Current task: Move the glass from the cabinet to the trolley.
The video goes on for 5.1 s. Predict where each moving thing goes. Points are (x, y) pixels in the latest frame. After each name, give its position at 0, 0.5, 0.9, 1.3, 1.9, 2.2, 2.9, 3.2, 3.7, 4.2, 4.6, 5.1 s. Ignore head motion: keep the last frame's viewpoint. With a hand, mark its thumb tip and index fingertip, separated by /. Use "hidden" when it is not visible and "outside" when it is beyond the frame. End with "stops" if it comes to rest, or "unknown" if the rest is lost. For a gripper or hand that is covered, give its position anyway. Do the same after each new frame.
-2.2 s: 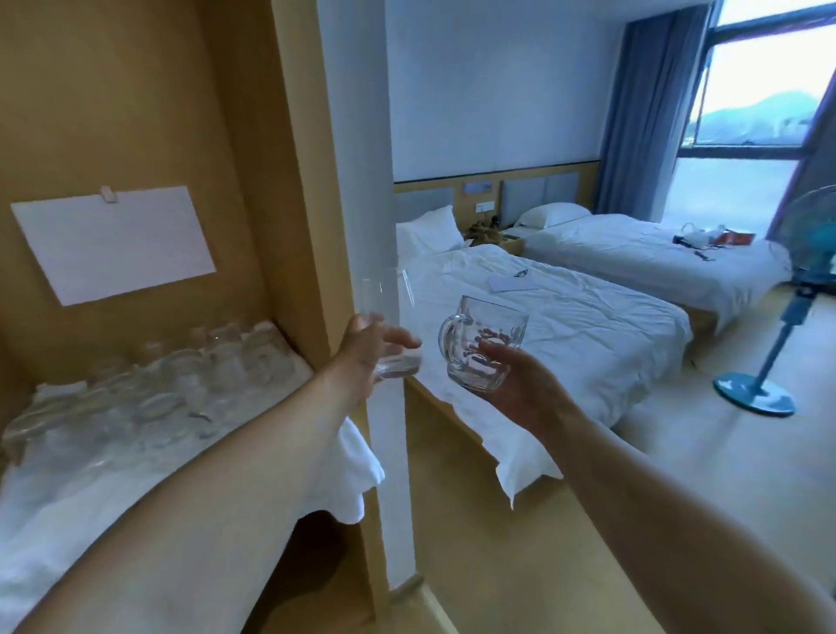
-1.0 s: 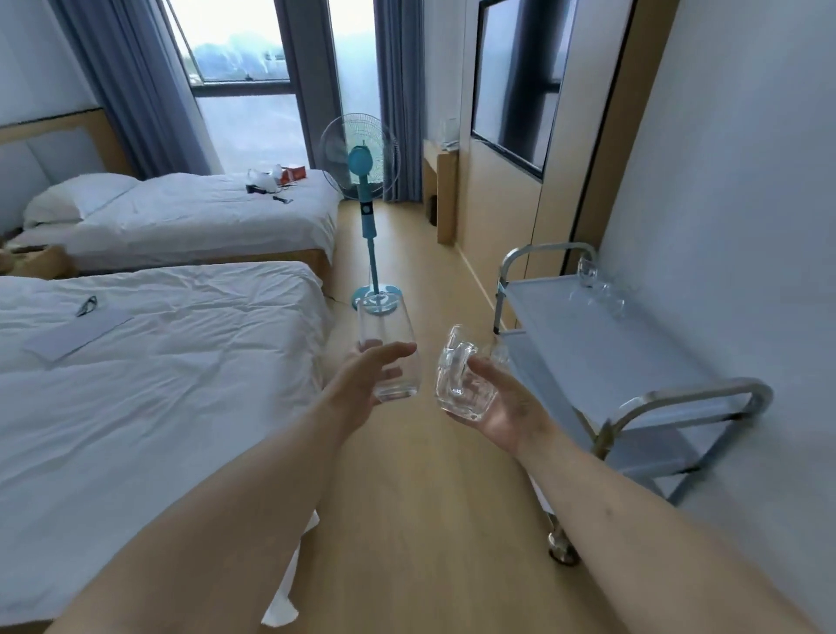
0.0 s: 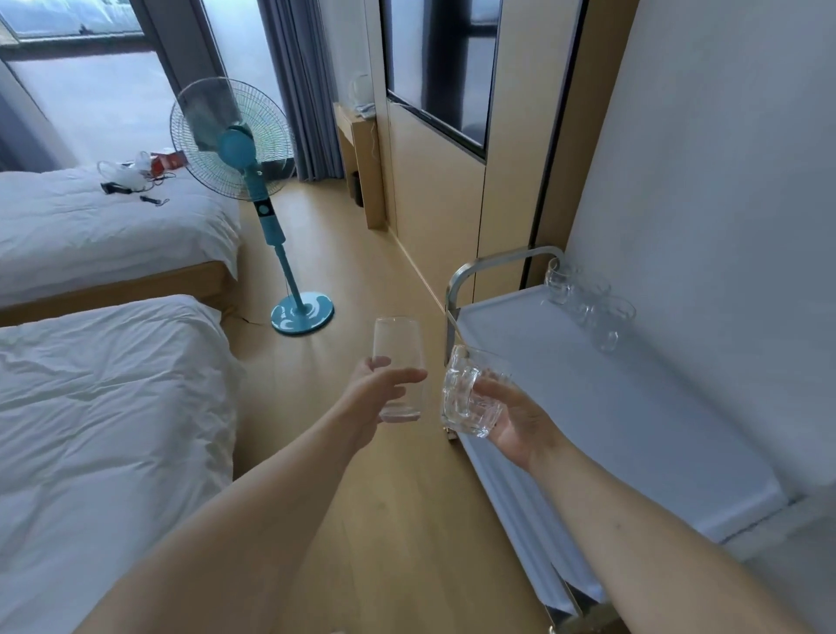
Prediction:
clear glass tumbler: (398, 369) (451, 309) (483, 310) (528, 325) (575, 326) (572, 336) (565, 345) (568, 344) (576, 343) stops
dimpled glass mug with handle: (474, 392) (508, 350) (526, 363) (566, 388) (608, 382) (605, 389) (605, 395) (634, 392) (651, 368) (648, 357) (659, 359) (659, 359)
left hand: (430, 374)/(397, 362) (468, 315)/(456, 314) (496, 308)/(485, 312) (536, 333)/(527, 325) (571, 348)/(572, 323) (566, 356)/(572, 330) (554, 360)/(568, 335) (560, 360)/(571, 334) (567, 360)/(579, 331) stops
right hand: (468, 384)/(458, 367) (496, 332)/(501, 328) (510, 331)/(518, 339) (547, 353)/(567, 361) (580, 363)/(629, 364) (578, 372)/(627, 366) (572, 359)/(632, 384) (601, 367)/(653, 373) (626, 352)/(677, 346) (614, 338)/(676, 329) (597, 325)/(636, 306) (598, 323)/(641, 307)

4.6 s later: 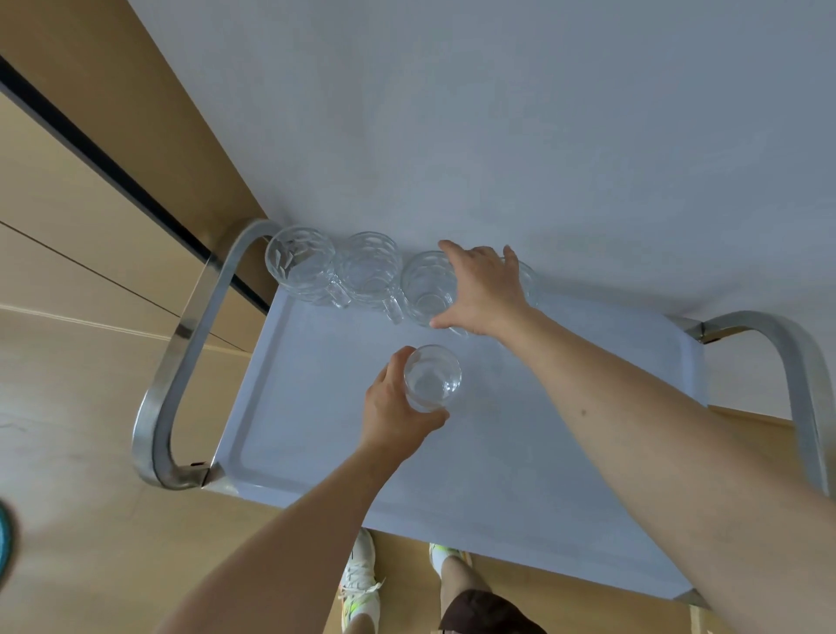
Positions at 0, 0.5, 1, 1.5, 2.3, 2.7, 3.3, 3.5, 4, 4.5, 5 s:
clear glass tumbler: (432, 378) (433, 378) (414, 386) (368, 437) outside outside (367, 512) (369, 490) (358, 459) (356, 408) (375, 355)
left hand: (446, 415)/(420, 354) (446, 416)/(420, 355) (432, 430)/(403, 368) (392, 484)/(363, 407) outside outside/(362, 615) (396, 518)/(363, 483) (393, 492)/(362, 460) (382, 456)/(351, 430) (378, 407)/(343, 381) (392, 357)/(358, 333)
right hand: (430, 324)/(443, 247) (428, 320)/(450, 243) (466, 350)/(506, 282) (432, 469)/(480, 397) outside/(461, 601) outside/(453, 582) (408, 511)/(433, 472) (408, 484)/(431, 450) (397, 448)/(413, 419) (398, 408)/(405, 397) (397, 406)/(402, 392)

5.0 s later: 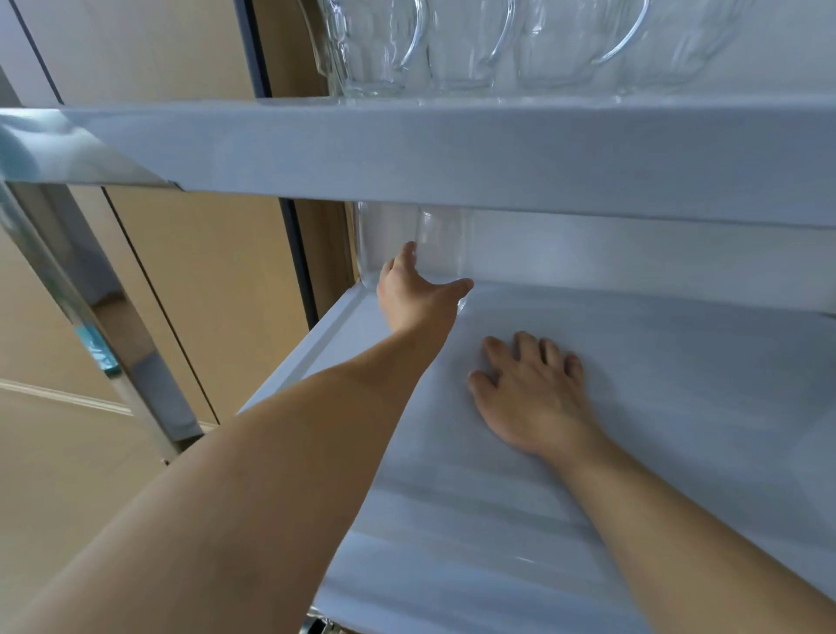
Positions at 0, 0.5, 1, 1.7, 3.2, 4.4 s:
clear glass tumbler: (443, 254) (434, 242) (435, 240) (439, 271) hidden hidden
left hand: (469, 278)/(414, 244) (463, 269)/(406, 246) (462, 266)/(408, 247) (424, 341)/(396, 307) unknown
right hand: (482, 368)/(487, 358) (479, 367)/(485, 360) (480, 369)/(489, 367) (484, 371)/(501, 370) unknown

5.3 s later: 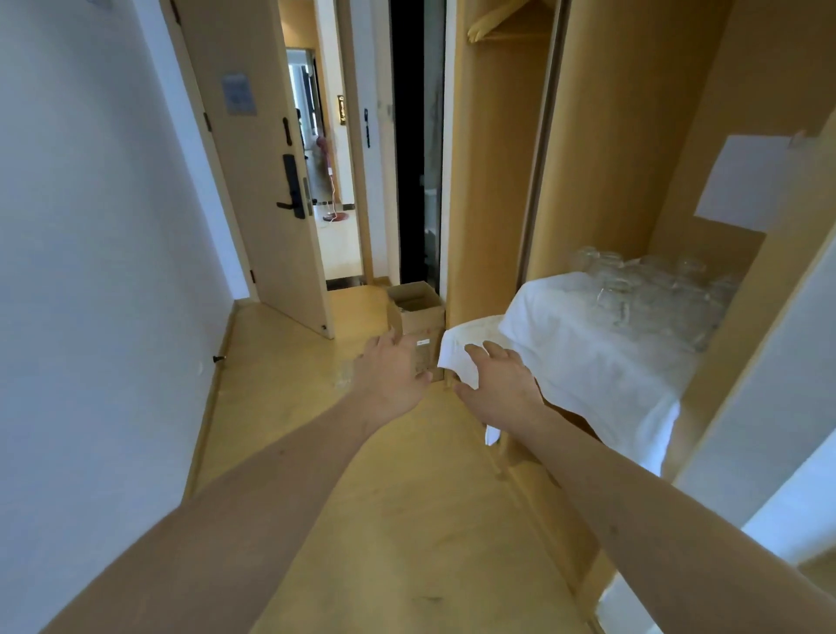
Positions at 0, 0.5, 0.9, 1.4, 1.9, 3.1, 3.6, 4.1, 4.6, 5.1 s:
dimpled glass mug with handle: hidden hidden hidden hidden hidden (653, 261) (657, 265) (666, 221) (671, 176) (637, 165)
clear glass tumbler: hidden hidden hidden hidden (691, 273) (691, 273) (687, 273) (727, 233) (737, 203) (705, 206)
left hand: (428, 371)/(416, 336) (471, 312)/(468, 293) (540, 272)/(537, 254) (583, 256)/(586, 241) (608, 247)/(621, 232) (653, 261)/(680, 257) (637, 274)/(673, 271) (662, 232)/(674, 209) (675, 172)/(677, 180) (643, 178)/(655, 181)
right hand: (457, 379)/(468, 349) (493, 327)/(509, 306) (549, 286)/(564, 270) (588, 268)/(607, 255) (613, 256)/(643, 246) (665, 268)/(693, 254) (667, 277)/(692, 262) (699, 230)/(747, 222) (713, 188)/(735, 215) (674, 197)/(720, 212)

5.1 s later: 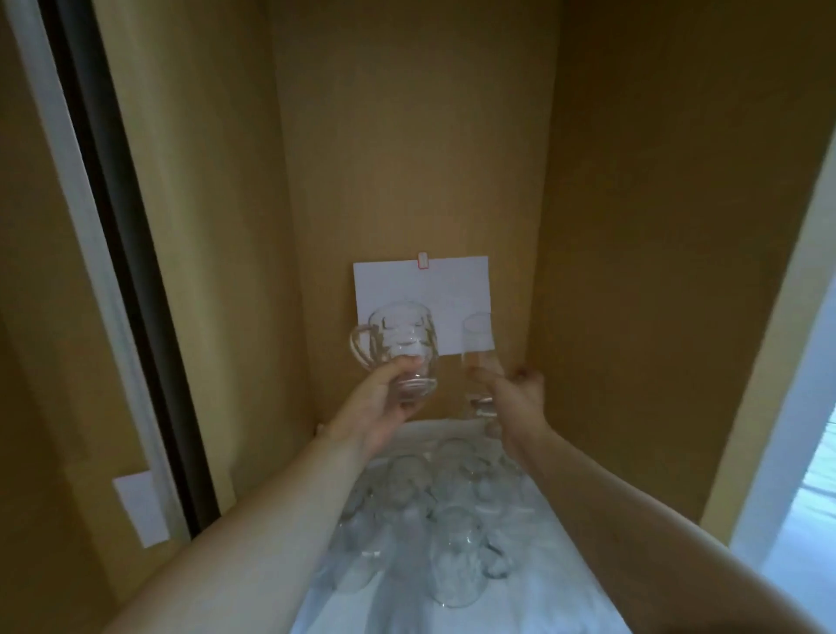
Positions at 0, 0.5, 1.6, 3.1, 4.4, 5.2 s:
dimpled glass mug with handle: (401, 349) (471, 386) outside hidden hidden hidden
clear glass tumbler: (482, 365) (569, 396) outside hidden hidden hidden
left hand: (428, 366)/(426, 360) (505, 394)/(493, 380) outside unknown
right hand: (465, 372)/(508, 367) (526, 426)/(580, 391) outside unknown

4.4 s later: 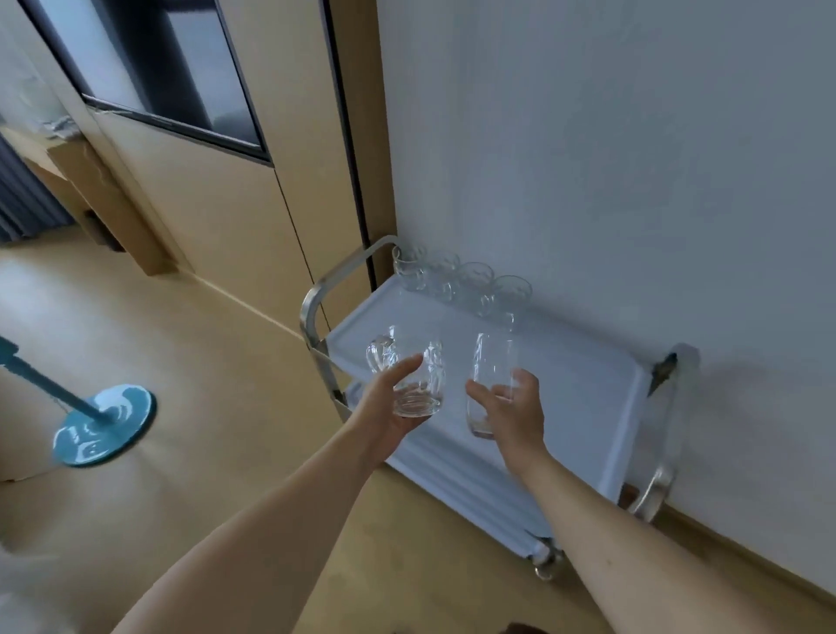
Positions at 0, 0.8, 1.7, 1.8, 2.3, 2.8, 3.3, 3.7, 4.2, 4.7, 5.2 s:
dimpled glass mug with handle: (414, 373) (460, 349) (470, 319) (472, 316) (503, 291) (552, 287) (556, 324) (549, 320) stops
clear glass tumbler: (492, 384) (521, 367) stops
left hand: (429, 364)/(432, 376) (475, 340)/(459, 348) (487, 323)/(463, 316) (488, 320)/(465, 311) (510, 312)/(489, 266) (503, 310)/(488, 261) (489, 330)/(486, 308) (494, 333)/(490, 311) (490, 335)/(486, 314) (489, 328)/(487, 310) (483, 350)/(488, 333)
right hand: (466, 380)/(508, 366) (493, 372)/(533, 365) (489, 381)/(532, 368) (489, 379)/(531, 367) (522, 258)/(550, 275) (529, 274)/(581, 266) (532, 328)/(569, 307) (527, 327)/(563, 301) (520, 320)/(567, 295) (539, 351)/(580, 331) (496, 391)/(537, 367)

